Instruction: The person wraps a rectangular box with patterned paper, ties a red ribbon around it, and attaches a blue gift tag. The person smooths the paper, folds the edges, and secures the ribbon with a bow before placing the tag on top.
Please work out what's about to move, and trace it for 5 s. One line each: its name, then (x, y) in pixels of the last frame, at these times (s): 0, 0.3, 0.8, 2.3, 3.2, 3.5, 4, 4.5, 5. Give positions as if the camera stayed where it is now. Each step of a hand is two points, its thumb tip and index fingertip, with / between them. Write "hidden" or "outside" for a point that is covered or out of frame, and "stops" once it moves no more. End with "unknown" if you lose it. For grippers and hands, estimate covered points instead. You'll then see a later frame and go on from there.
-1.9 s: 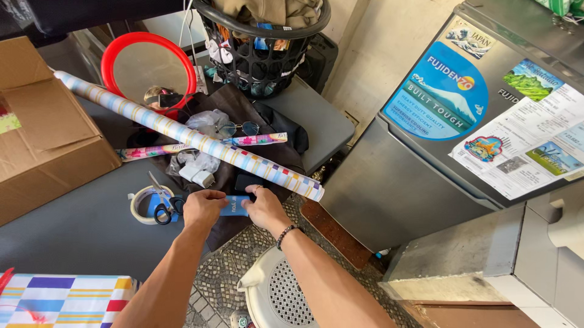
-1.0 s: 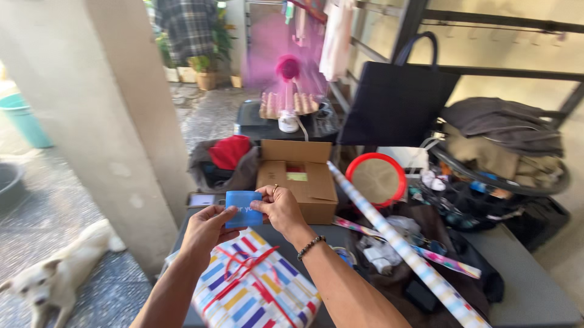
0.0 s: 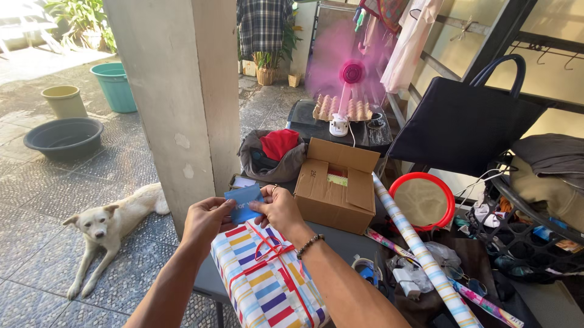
blue gift tag: (245, 203) (251, 209) (276, 219) (266, 229) stops
left hand: (233, 203)/(234, 204) (239, 205)/(238, 206) (253, 225)/(253, 223) (260, 245)/(249, 232) (254, 291)/(229, 261) (257, 305)/(242, 271) (270, 306)/(257, 279) (272, 298)/(238, 267) (242, 278)/(251, 285)
right hand: (250, 203)/(252, 199) (260, 205)/(260, 204) (284, 221)/(285, 218) (296, 233)/(306, 226) (301, 277)/(317, 258) (298, 299)/(311, 267) (294, 304)/(302, 275) (298, 304)/(311, 269) (306, 284)/(308, 271)

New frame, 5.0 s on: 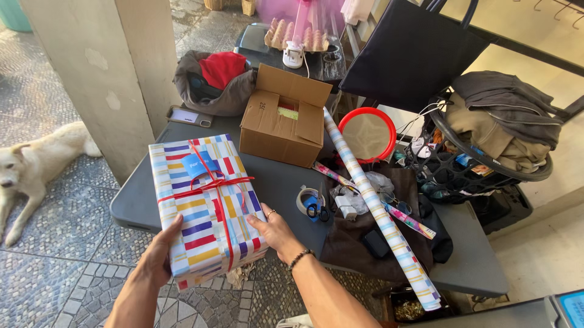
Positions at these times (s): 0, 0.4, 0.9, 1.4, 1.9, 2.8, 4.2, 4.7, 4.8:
blue gift tag: (198, 164) (199, 163) (184, 149) (187, 122) (191, 116) (197, 153) (175, 114) (167, 119) (165, 118)
gift box in striped paper with red ribbon: (210, 202) (210, 203) (198, 191) (198, 174) (195, 175) (196, 205) (191, 174) (183, 178) (184, 176)
left hand: (180, 216)/(192, 222) (182, 220)/(190, 224) (169, 219)/(171, 209) (156, 201)/(164, 193) (145, 170)/(167, 173) (149, 176)/(172, 191) (136, 197)/(166, 197) (128, 192)/(158, 193) (128, 189)/(158, 191)
right hand: (247, 216)/(252, 205) (246, 224)/(251, 206) (247, 209)/(247, 196) (249, 181)/(234, 174) (242, 166)/(227, 170) (240, 171)/(226, 193) (233, 174)/(236, 156) (186, 183)/(242, 162) (179, 182)/(239, 159)

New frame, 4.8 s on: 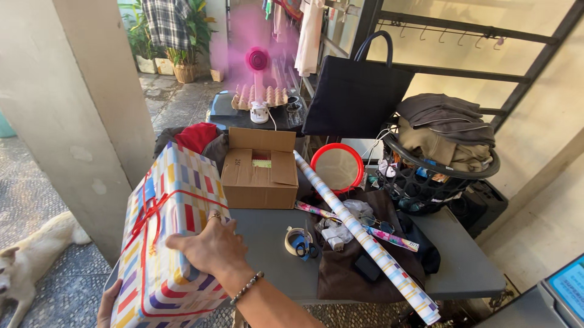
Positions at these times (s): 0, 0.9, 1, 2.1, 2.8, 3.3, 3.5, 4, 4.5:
blue gift tag: (150, 189) (171, 175) (174, 177) (206, 168) (190, 211) (198, 223) (197, 217) stops
gift box in striped paper with red ribbon: (172, 237) (185, 227) (187, 227) (206, 223) (202, 253) (204, 263) (203, 253) stops
left hand: (121, 260)/(150, 257) (135, 241)/(158, 239) (140, 234)/(161, 234) (144, 221)/(158, 237) (159, 264)/(174, 265) (169, 286)/(165, 276) (188, 286)/(156, 268) (205, 320)/(169, 277) (176, 292)/(177, 298)
right hand: (167, 242)/(220, 212) (231, 216)/(218, 218) (235, 217)/(221, 221) (263, 225)/(242, 230) (243, 246)/(229, 250) (243, 252)/(238, 256) (230, 270)/(248, 246) (235, 303)/(244, 263) (237, 292)/(259, 259)

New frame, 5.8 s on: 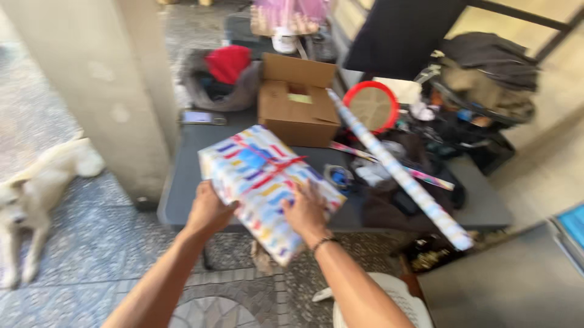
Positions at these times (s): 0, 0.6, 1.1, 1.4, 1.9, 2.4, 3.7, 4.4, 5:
blue gift tag: (248, 161) (283, 166) (281, 175) (287, 174) (289, 172) (286, 173) (261, 161) stops
gift box in striped paper with red ribbon: (267, 187) (295, 191) (291, 200) (294, 199) (297, 198) (296, 198) (281, 177) stops
left hand: (237, 206)/(216, 187) (241, 197)/(224, 177) (264, 185)/(254, 164) (270, 189)/(265, 165) (264, 171)/(263, 171) (258, 179)/(258, 183) (216, 199)/(213, 197) (232, 214)/(220, 201) (242, 194)/(222, 182)
right hand: (282, 204)/(294, 185) (286, 211)/(303, 194) (314, 219)/(336, 215) (320, 230)/(346, 231) (337, 257)/(359, 269) (342, 260)/(357, 260) (346, 228)/(358, 214) (336, 239)/(351, 216) (338, 210)/(350, 181)

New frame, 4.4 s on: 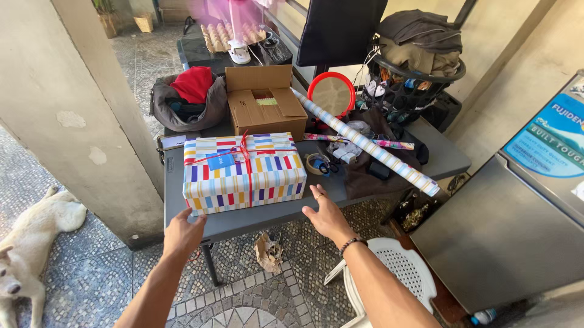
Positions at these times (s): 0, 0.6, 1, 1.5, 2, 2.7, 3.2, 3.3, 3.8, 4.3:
blue gift tag: (220, 159) (220, 159) (220, 159) (220, 159) (220, 159) (219, 168) (221, 170) (222, 166) (217, 156) (227, 173)
gift box in striped paper with red ribbon: (245, 171) (245, 171) (245, 171) (245, 171) (249, 168) (246, 175) (247, 176) (247, 172) (241, 151) (246, 156)
left hand: (204, 216)/(189, 209) (209, 193)/(185, 188) (206, 195)/(185, 190) (205, 191)/(185, 189) (212, 170)/(191, 166) (205, 167)/(186, 174) (205, 164)/(184, 173) (206, 163)/(185, 172) (202, 143)/(175, 149) (198, 149)/(175, 166)
right hand: (306, 210)/(314, 186) (301, 184)/(305, 156) (303, 182)/(308, 157) (302, 182)/(308, 157) (296, 164)/(304, 142) (284, 155)/(296, 140) (282, 149)/(296, 148) (281, 144)/(283, 146) (274, 141)/(300, 116) (285, 158)/(298, 136)

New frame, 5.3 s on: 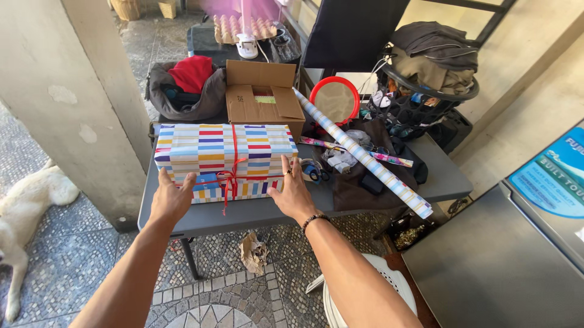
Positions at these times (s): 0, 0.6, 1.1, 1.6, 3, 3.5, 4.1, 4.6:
left hand: (193, 175)/(161, 169) (199, 195)/(159, 168) (194, 195)/(149, 172) (187, 196)/(142, 176) (198, 184)/(194, 179) (202, 181)/(203, 173) (199, 182)/(205, 175) (193, 183)/(195, 186)
right hand: (269, 190)/(285, 154) (269, 209)/(288, 167) (268, 204)/(289, 164) (261, 204)/(282, 166) (220, 190)/(225, 176) (219, 192)/(219, 175) (221, 189)/(216, 175) (224, 188)/(218, 174)

